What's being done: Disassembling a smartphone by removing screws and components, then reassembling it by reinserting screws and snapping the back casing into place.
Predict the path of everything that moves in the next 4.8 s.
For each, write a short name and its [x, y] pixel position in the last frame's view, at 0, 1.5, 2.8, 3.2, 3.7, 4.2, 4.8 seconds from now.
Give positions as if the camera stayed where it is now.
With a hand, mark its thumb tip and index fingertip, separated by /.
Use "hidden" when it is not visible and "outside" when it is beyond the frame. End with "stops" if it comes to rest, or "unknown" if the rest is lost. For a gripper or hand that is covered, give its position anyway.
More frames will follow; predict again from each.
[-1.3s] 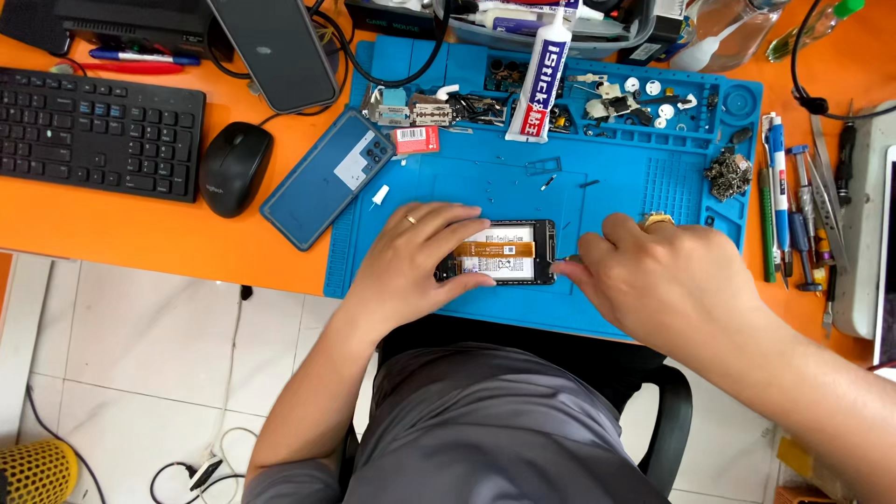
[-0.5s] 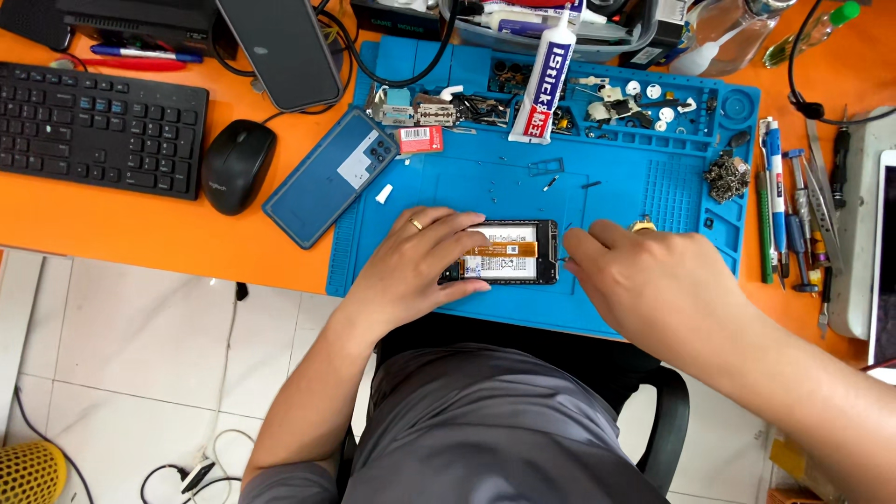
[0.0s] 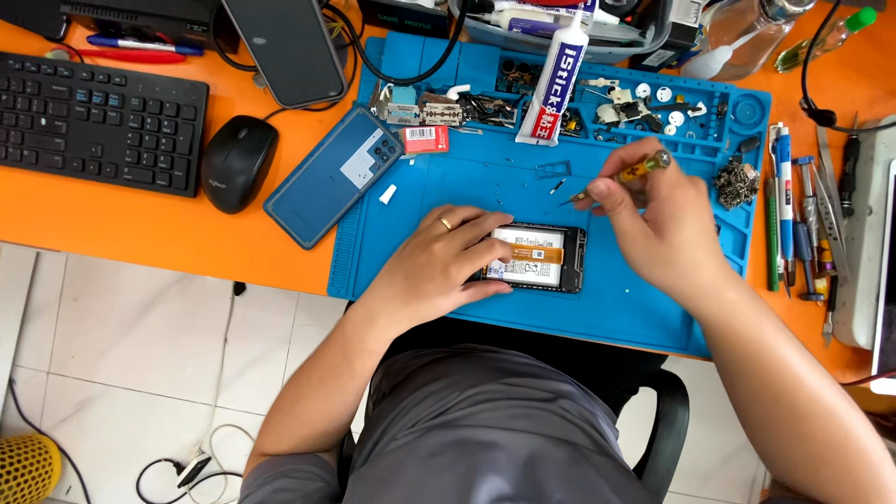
yellow precision screwdriver: [624, 176] [635, 253] [583, 216] [554, 218] [559, 216] [560, 218] hidden
left hand: [510, 289]/[506, 253] [547, 273]/[544, 263] [493, 288]/[509, 214] [488, 293]/[494, 218] [510, 316]/[502, 234] [522, 311]/[510, 229] [496, 293]/[501, 228]
right hand: [584, 190]/[596, 186] [604, 248]/[605, 244] [548, 222]/[551, 215] [538, 217]/[545, 212] [538, 219]/[545, 213] [535, 224]/[539, 215] [555, 219]/[535, 211]

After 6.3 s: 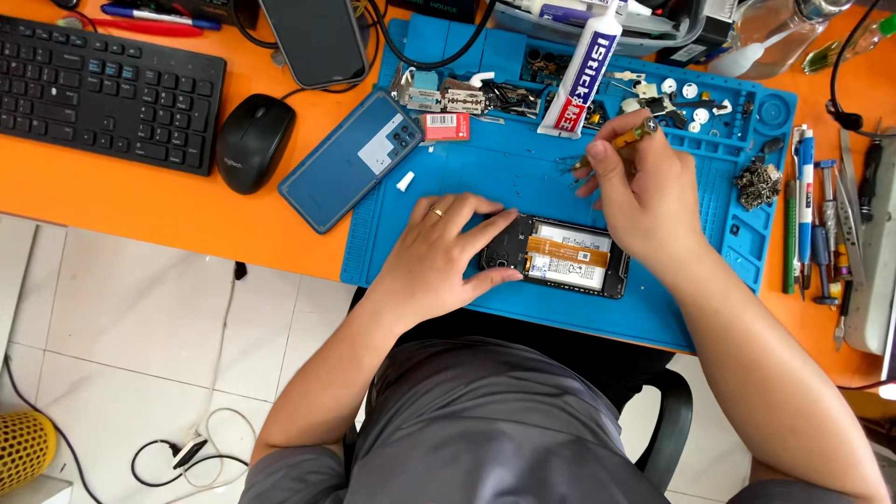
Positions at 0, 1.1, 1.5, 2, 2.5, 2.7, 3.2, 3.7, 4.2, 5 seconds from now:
black smartphone with exposed battery: [556, 253] [551, 250] [551, 250] [551, 250] [551, 250] [551, 250] [549, 255] [561, 248] [575, 249] [553, 253]
yellow precision screwdriver: [616, 144] [573, 245] [572, 247] [575, 249] [575, 253] [559, 235] [515, 245] hidden hidden [547, 244]
left hand: [515, 274]/[512, 215] [495, 256]/[498, 251] [495, 256]/[499, 259] [494, 257]/[496, 260] [501, 261]/[505, 246] [469, 222]/[483, 197] [470, 223]/[501, 195] [446, 233]/[467, 205] [472, 229]/[499, 221] [483, 221]/[502, 207]
right hand: [587, 143]/[586, 144] [559, 244]/[548, 240] [565, 244]/[552, 241] [577, 249]/[563, 243] [552, 246]/[549, 240] [532, 230]/[530, 223] [495, 255]/[493, 250] [486, 235]/[491, 246] [503, 238]/[509, 239] [588, 170]/[579, 166]

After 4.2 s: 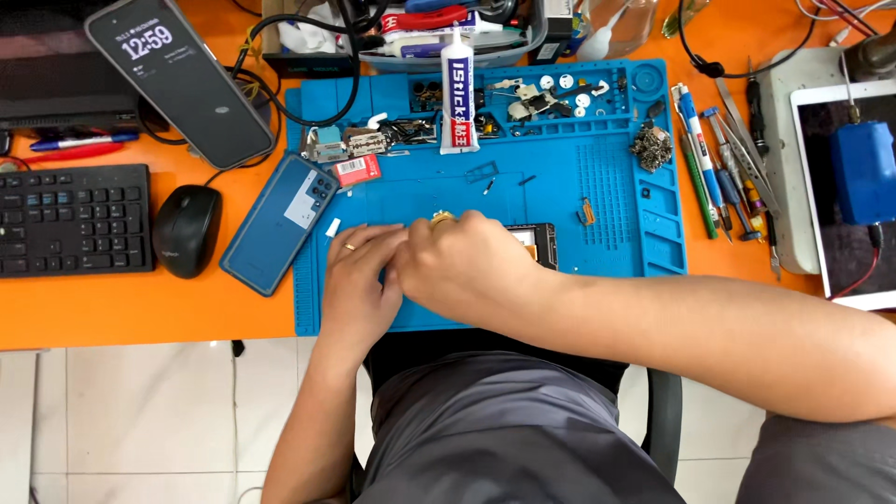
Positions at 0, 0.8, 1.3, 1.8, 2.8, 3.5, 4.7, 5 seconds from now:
black smartphone with exposed battery: [500, 248] [476, 258] [482, 260] [484, 273] [384, 283] [417, 280] stops
yellow precision screwdriver: hidden [449, 254] [481, 149] [502, 138] [488, 244] [484, 165] [483, 159] [523, 233]
left hand: [406, 256]/[426, 241] [409, 246]/[421, 229] [455, 298]/[442, 236] [461, 321]/[453, 230] [424, 282]/[445, 262] [460, 276]/[463, 232] [473, 309]/[472, 268] [471, 307]/[466, 269]
right hand: [423, 257]/[432, 257] [462, 179]/[453, 179] [458, 157]/[453, 146] [494, 161]/[487, 140] [473, 225]/[474, 207] [452, 176]/[445, 173] [480, 174]/[478, 168] [502, 255]/[493, 239]

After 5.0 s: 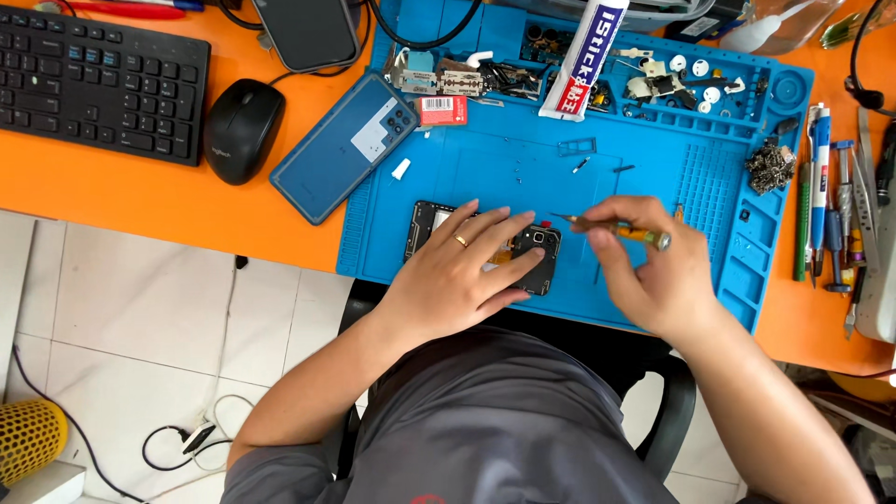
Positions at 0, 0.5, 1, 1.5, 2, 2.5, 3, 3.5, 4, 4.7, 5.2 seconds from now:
yellow precision screwdriver: [616, 230] [577, 256] [607, 272] [643, 288] [626, 256] [580, 235] [571, 243] [554, 236] hidden hidden hidden
left hand: [530, 290]/[538, 251] [530, 288]/[528, 250] [538, 267]/[541, 256] [553, 267]/[547, 262] [541, 268]/[526, 234] [521, 276]/[513, 239] [517, 271]/[510, 238] [517, 275]/[514, 240] [517, 283]/[513, 249] stops
right hand: [582, 246]/[580, 227] [552, 250]/[551, 242] [604, 278]/[592, 268] [617, 284]/[611, 269] [588, 225]/[583, 225] [553, 235]/[555, 223] [551, 239]/[552, 226] [533, 238]/[522, 232] [521, 223]/[518, 207] [536, 218]/[567, 230] [519, 221]/[551, 219]

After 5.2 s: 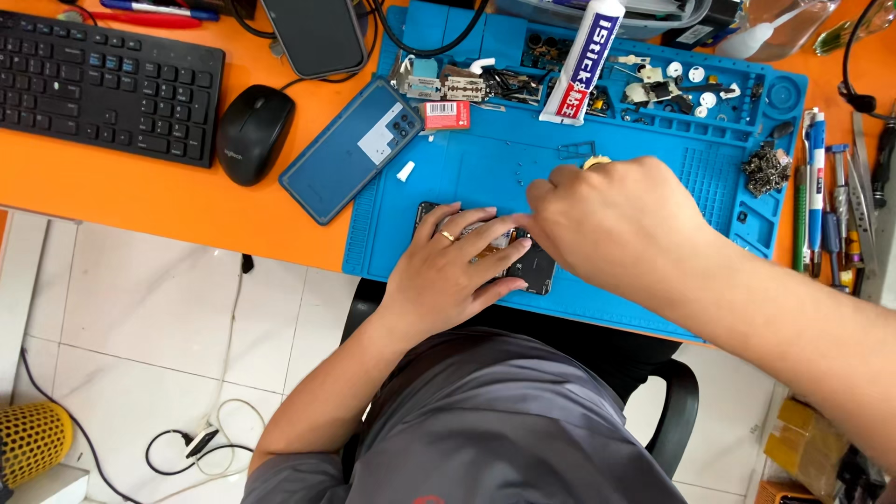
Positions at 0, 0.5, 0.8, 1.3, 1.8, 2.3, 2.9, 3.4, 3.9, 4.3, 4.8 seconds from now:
yellow precision screwdriver: hidden hidden hidden [578, 196] [581, 146] [626, 185] [621, 187] [627, 191] [604, 237] hidden hidden
left hand: [523, 279]/[524, 242] [524, 279]/[526, 243] [527, 279]/[527, 243] [532, 278]/[533, 243] [532, 276]/[531, 243] [538, 297]/[543, 245] [539, 327]/[554, 261] [538, 327]/[553, 261] [539, 326]/[553, 261] [560, 327]/[554, 268] [561, 324]/[557, 267]
right hand: [529, 218]/[561, 216] [550, 221]/[551, 217] [531, 206]/[585, 228] [573, 176]/[578, 183] [553, 150]/[560, 143] [607, 185]/[604, 194] [604, 186]/[603, 191] [603, 196]/[603, 199] [580, 239]/[578, 237] [581, 242]/[616, 244] [560, 236]/[622, 248]

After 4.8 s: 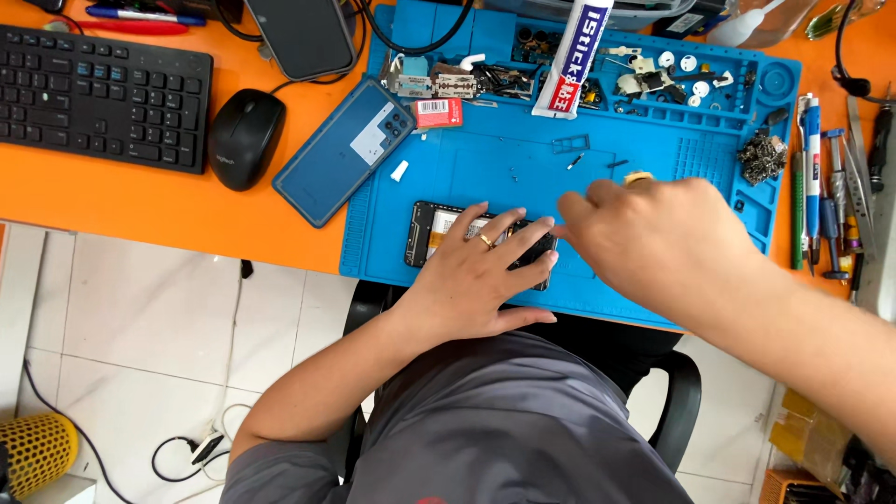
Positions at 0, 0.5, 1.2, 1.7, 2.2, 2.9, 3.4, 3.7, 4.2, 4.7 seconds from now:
yellow precision screwdriver: hidden hidden [607, 106] [570, 119] [569, 130] [645, 201] [677, 252] [683, 257] [642, 255] [612, 250]
left hand: [558, 316]/[552, 259] [557, 310]/[552, 257] [559, 308]/[556, 255] [561, 308]/[560, 256] [558, 309]/[560, 255] [555, 277]/[554, 238] [583, 280]/[589, 258] [579, 277]/[588, 252] [553, 275]/[548, 211] [535, 272]/[533, 213]
right hand: [553, 227]/[617, 237] [556, 228]/[575, 226] [588, 101]/[578, 92] [558, 124]/[548, 112] [554, 127]/[547, 130] [641, 221]/[612, 217] [683, 249]/[649, 241] [683, 259]/[654, 248] [621, 245]/[614, 242] [598, 244]/[596, 242]

